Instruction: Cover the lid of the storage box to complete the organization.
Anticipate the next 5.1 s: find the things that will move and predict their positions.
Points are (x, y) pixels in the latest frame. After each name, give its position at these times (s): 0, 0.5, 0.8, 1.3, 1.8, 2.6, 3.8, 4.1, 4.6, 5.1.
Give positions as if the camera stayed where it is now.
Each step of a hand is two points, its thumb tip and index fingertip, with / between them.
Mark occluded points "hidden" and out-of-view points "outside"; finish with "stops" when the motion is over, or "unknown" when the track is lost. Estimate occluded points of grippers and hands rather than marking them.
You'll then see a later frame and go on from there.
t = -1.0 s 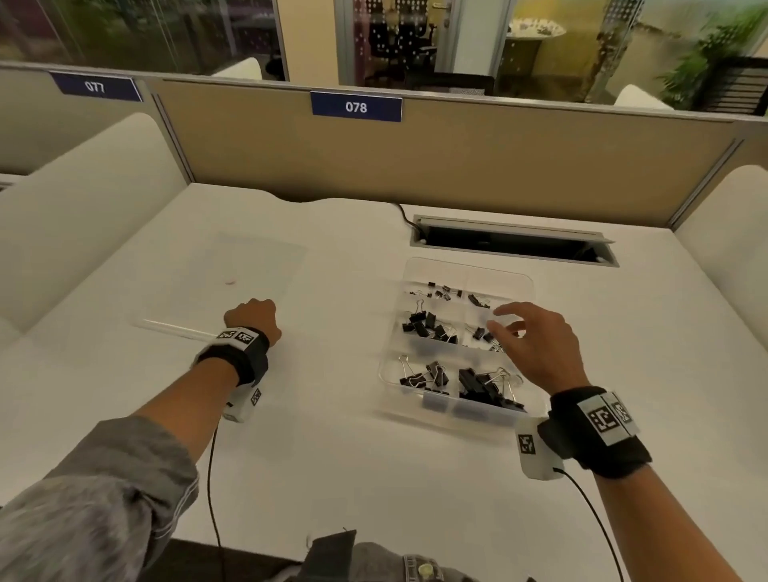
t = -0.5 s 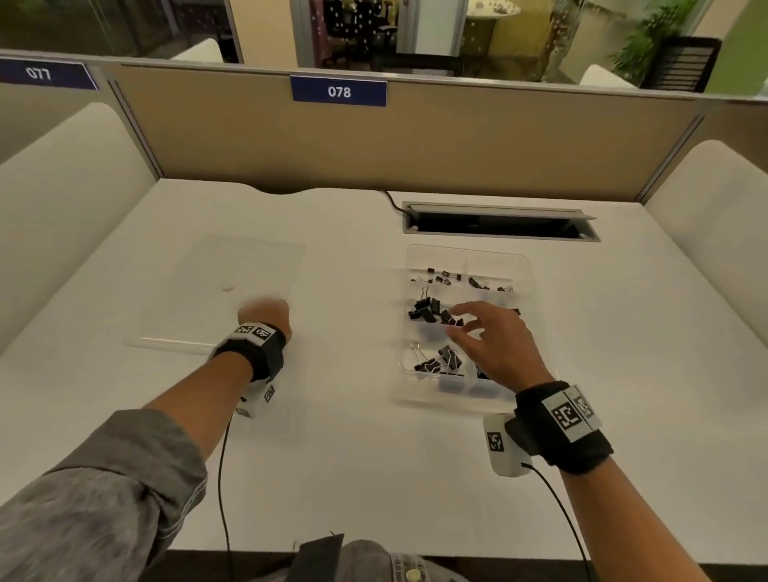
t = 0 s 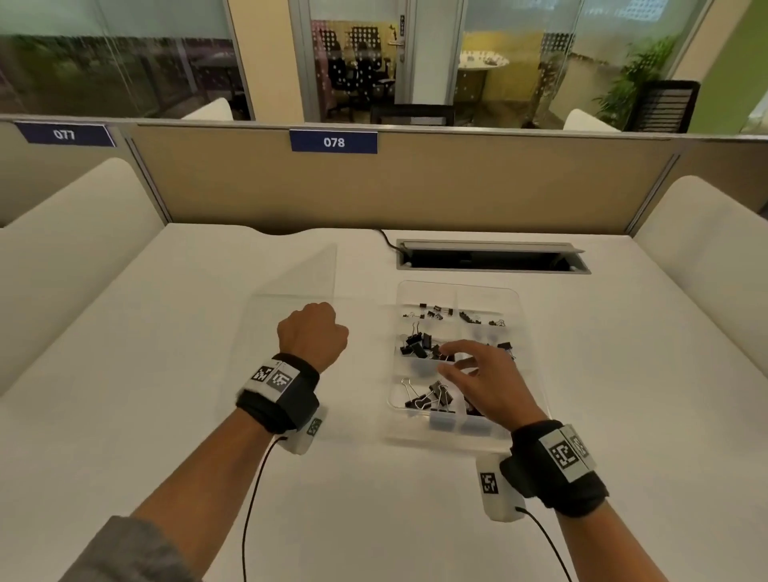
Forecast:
clear plastic lid with red dot: (283, 322) (402, 258) (448, 274) (479, 318) (470, 340) (467, 340) (460, 342) (458, 344) (470, 336) (475, 337)
left hand: (331, 326)/(324, 336) (346, 252)/(347, 271) (365, 276)/(375, 292) (401, 349)/(395, 358) (392, 373)/(385, 378) (397, 370)/(382, 350) (446, 318)/(436, 276) (447, 322)/(434, 278) (452, 383)/(415, 322) (451, 415)/(406, 345)
right hand: (437, 363)/(438, 350) (502, 345)/(502, 317) (517, 340)/(522, 327) (546, 360)/(533, 367) (534, 373)/(528, 379) (524, 366)/(533, 340) (485, 320)/(495, 284) (478, 319)/(485, 286) (499, 368)/(522, 319) (509, 418)/(527, 337)

